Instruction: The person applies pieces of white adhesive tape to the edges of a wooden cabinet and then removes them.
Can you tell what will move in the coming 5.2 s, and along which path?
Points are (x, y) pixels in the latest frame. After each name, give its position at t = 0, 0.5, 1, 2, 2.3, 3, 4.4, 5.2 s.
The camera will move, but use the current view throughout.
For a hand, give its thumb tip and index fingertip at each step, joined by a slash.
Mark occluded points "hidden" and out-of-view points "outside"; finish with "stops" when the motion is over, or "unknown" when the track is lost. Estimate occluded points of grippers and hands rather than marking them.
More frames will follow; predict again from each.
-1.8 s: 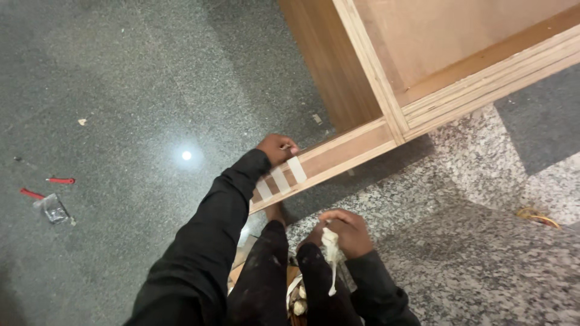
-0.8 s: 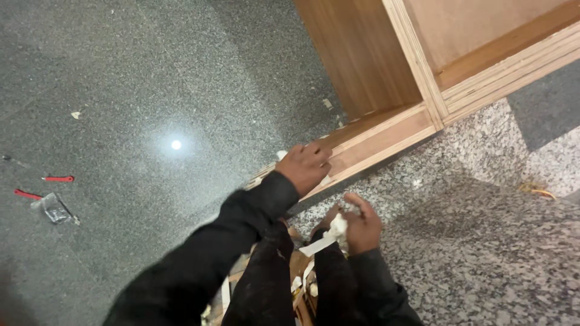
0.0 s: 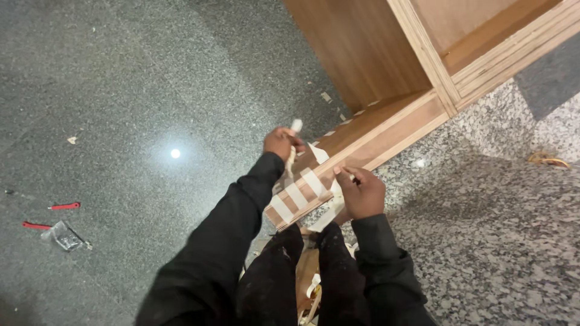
crumpled wad of white tape: (337, 197) (342, 221) (313, 209) (343, 232) (339, 242) (333, 239) (325, 229) (335, 271)
white tape strip: (317, 152) (287, 142) hidden hidden hidden hidden hidden hidden
white tape strip: (314, 182) (314, 182) (314, 182) (311, 169) (303, 155) (319, 161) hidden hidden
white tape strip: (296, 196) (296, 196) (296, 196) (296, 196) (296, 196) (296, 196) (304, 189) (296, 182)
left hand: (292, 133)/(295, 132) (280, 133)/(280, 133) (284, 168)/(273, 151) (305, 173)/(305, 171) (300, 158)/(293, 148) (320, 160)/(317, 158) (303, 173)/(301, 171) (303, 173)/(304, 169)
right hand: (340, 174)/(345, 169) (345, 187)/(352, 202) (318, 176)/(322, 177) (341, 209)/(344, 215) (334, 223)/(342, 229) (327, 225)/(337, 228) (324, 206)/(327, 211) (333, 256)/(320, 232)

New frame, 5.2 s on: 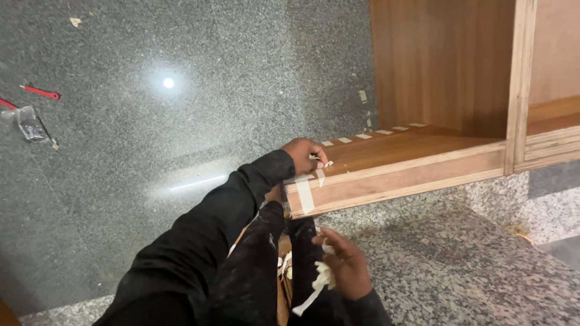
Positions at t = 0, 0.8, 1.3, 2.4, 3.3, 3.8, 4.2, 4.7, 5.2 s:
crumpled wad of white tape: (324, 275) (321, 232) (336, 250) (339, 262) (314, 187) (365, 147) (363, 148) stops
white tape strip: (321, 175) (329, 197) hidden hidden hidden hidden hidden hidden hidden
white tape strip: (304, 195) (304, 195) (306, 190) (270, 208) hidden hidden hidden hidden hidden
left hand: (324, 167)/(327, 163) (304, 198)/(300, 196) (302, 170)/(302, 165) (283, 173)/(280, 170) (283, 138)/(280, 150) (301, 197)/(300, 185) (308, 158)/(308, 152) (317, 169)/(318, 164) (245, 186)/(253, 182)
right hand: (326, 260)/(322, 233) (324, 209)/(317, 200) (334, 221)/(325, 231) (340, 259)/(344, 241) (293, 150)/(296, 145) (374, 114)/(373, 124) (369, 120)/(375, 134) (361, 126)/(370, 138) (355, 129)/(367, 142)

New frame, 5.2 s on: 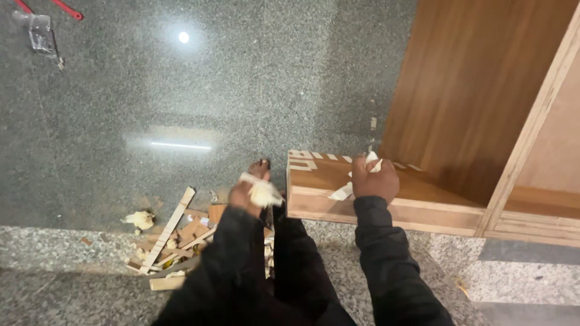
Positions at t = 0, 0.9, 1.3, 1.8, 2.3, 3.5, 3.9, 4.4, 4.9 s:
crumpled wad of white tape: (361, 174) (353, 170) (342, 184) (331, 173) (318, 171) (268, 136) (288, 143) (285, 163) (281, 162)
left hand: (245, 172)/(255, 171) (210, 288)/(202, 287) (230, 195)/(231, 186) (318, 179)/(323, 157) (293, 162)/(291, 165) (291, 120)/(293, 134) (313, 140)/(316, 146) (299, 179)/(308, 185) (308, 184)/(313, 187)
right hand: (363, 156)/(369, 170) (346, 148)/(352, 149) (318, 177)/(331, 163) (308, 169)/(317, 171) (305, 132)/(312, 138) (283, 135)/(286, 129) (300, 157)/(299, 159) (283, 184)/(282, 189) (292, 185)/(293, 179)

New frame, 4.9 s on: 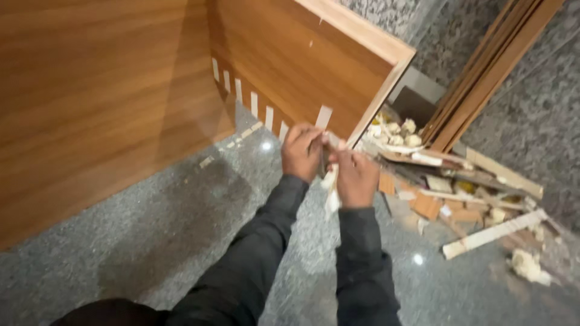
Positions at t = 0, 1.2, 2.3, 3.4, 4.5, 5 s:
crumpled wad of white tape: (332, 186) (338, 203) (355, 226) (334, 212) (349, 214) (359, 190)
white tape strip: hidden hidden (318, 168) (318, 168) (339, 180) hidden
left hand: (327, 125)/(325, 118) (330, 169)/(324, 168) (314, 142)/(310, 139) (321, 179)/(301, 161) (313, 170)/(301, 161) (289, 150)/(287, 148)
right hand: (340, 147)/(332, 157) (345, 163)/(334, 184) (364, 198)/(367, 193) (338, 188)/(332, 185) (345, 195)/(348, 204) (371, 174)/(372, 169)

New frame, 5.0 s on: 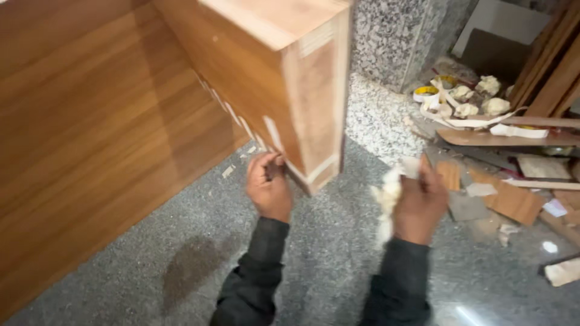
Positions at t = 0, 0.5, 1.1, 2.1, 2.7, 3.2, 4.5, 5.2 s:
crumpled wad of white tape: (390, 195) (346, 213) (356, 241) (390, 217) (351, 228) (346, 253) (313, 192) (262, 223)
white tape strip: (274, 133) (274, 133) (274, 133) (274, 133) (274, 133) (284, 122) (299, 147) hidden
left hand: (280, 158)/(278, 156) (282, 157)/(282, 159) (312, 191)/(311, 195) (316, 168)/(310, 162) (281, 183)/(283, 179) (297, 116)/(292, 110) (296, 153)/(294, 152) (273, 183)/(291, 177)
right hand: (406, 172)/(407, 164) (347, 187)/(335, 189) (346, 199)/(357, 219) (415, 190)/(405, 176) (352, 196)/(344, 193) (371, 214)/(350, 228) (332, 148)/(319, 164) (266, 224)/(273, 198)

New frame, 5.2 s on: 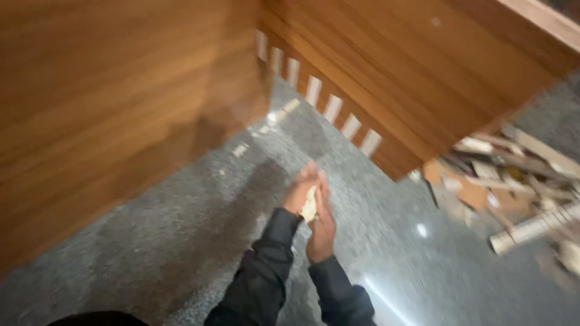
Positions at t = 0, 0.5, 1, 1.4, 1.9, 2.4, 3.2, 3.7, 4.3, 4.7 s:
crumpled wad of white tape: (310, 205) (352, 194) (387, 185) hidden hidden hidden hidden hidden hidden hidden
white tape strip: (371, 142) (371, 142) (371, 142) (371, 142) (376, 142) (375, 141) (352, 165) (347, 152) (340, 136) (339, 150)
white tape strip: (351, 127) (351, 127) (351, 127) (351, 127) (351, 127) (351, 127) (351, 127) (351, 127) (326, 133) (314, 137)
left hand: (330, 167)/(336, 162) (310, 194)/(327, 181) (322, 144)/(315, 136) (369, 144)/(364, 140) (381, 151)/(377, 142) (378, 145)/(373, 137) (342, 161)/(342, 158) (355, 126)/(352, 122) (327, 160)/(329, 154) (325, 125)/(314, 123)
right hand: (322, 206)/(321, 181) (309, 186)/(329, 166) (380, 187)/(375, 186) (343, 192)/(341, 193) (383, 190)/(380, 186) (388, 173)/(383, 169) (363, 157)/(351, 165) (344, 188)/(339, 182) (341, 138)/(329, 150) (338, 146)/(340, 144)

